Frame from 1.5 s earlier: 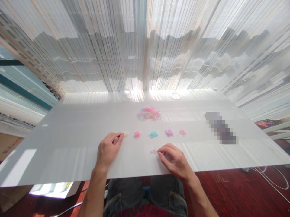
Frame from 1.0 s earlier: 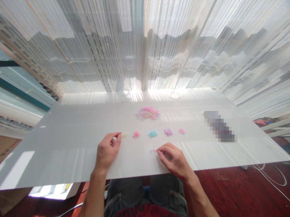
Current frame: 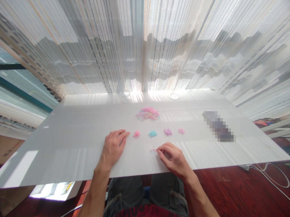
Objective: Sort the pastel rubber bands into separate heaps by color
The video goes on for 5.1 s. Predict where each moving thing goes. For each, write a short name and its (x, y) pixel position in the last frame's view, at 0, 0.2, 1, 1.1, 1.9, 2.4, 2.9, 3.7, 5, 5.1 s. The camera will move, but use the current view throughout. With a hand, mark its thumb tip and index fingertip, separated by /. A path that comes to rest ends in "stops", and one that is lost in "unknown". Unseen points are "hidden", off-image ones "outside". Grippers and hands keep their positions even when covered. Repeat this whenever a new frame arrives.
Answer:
left hand: (125, 137)/(129, 134) (125, 137)/(129, 133) (151, 149)/(152, 148) (151, 150)/(152, 150) (151, 150)/(152, 150) (150, 150)/(151, 151) (151, 151)/(151, 153) (150, 152)/(151, 151) stops
right hand: (160, 151)/(157, 153) (159, 151)/(157, 153) (159, 150)/(153, 146) (158, 149)/(153, 146) (158, 150)/(154, 151) (158, 150)/(155, 151) (158, 151)/(156, 152) (155, 151)/(152, 148) (153, 153)/(151, 151) (154, 152)/(151, 152)

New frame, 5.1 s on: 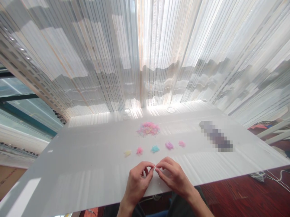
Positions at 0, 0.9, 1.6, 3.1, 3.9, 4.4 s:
yellow rubber band: hidden (155, 165) (125, 153) hidden hidden hidden
left hand: (152, 168)/(154, 167) (153, 167)/(155, 168) (121, 154)/(121, 154) (139, 164)/(141, 161) (151, 167)/(153, 168) (150, 167)/(152, 167)
right hand: (158, 168)/(155, 168) (159, 165)/(157, 167) (160, 163)/(159, 167) (166, 157)/(162, 156) (164, 158)/(160, 158) (157, 167)/(153, 163)

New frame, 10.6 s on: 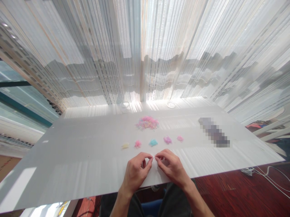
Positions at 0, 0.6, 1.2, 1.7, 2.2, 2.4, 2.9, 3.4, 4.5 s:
blue rubber band: hidden hidden hidden (155, 157) (155, 142) (155, 142) hidden hidden hidden
right hand: (157, 158)/(155, 160) (158, 158)/(156, 160) (157, 158)/(155, 160) (157, 156)/(156, 158) (156, 141)/(154, 142) (158, 144)/(155, 143) (157, 146)/(151, 142) (156, 143)/(153, 140) (158, 160)/(156, 162)

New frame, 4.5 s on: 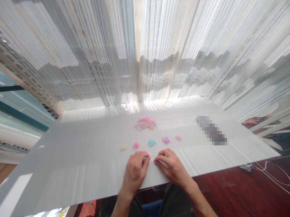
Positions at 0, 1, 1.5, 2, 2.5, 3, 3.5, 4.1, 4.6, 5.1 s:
purple rubber band: hidden hidden hidden hidden hidden (158, 156) (161, 152) (170, 140) (169, 140) hidden
left hand: (148, 158)/(150, 158) (151, 160)/(152, 159) (151, 160)/(152, 161) (150, 160)/(151, 161) (150, 160)/(152, 160) (150, 160)/(152, 160) (150, 160)/(151, 161) (153, 163)/(154, 163) (153, 163)/(154, 163) (153, 160)/(154, 162)
right hand: (156, 160)/(155, 162) (159, 159)/(155, 159) (159, 159)/(156, 159) (159, 158)/(156, 159) (160, 158)/(156, 159) (160, 156)/(159, 158) (163, 153)/(161, 155) (171, 140)/(171, 142) (171, 140)/(169, 141) (163, 153)/(160, 153)

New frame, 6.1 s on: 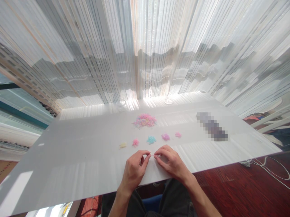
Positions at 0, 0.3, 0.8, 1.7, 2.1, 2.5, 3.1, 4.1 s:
pink rubber band: hidden hidden hidden (155, 154) (164, 145) (177, 134) (177, 134) hidden
right hand: (156, 156)/(154, 157) (157, 155)/(155, 156) (158, 155)/(155, 156) (158, 155)/(156, 156) (166, 146)/(165, 146) (178, 134)/(177, 134) (178, 133)/(177, 135) (169, 138)/(167, 136)

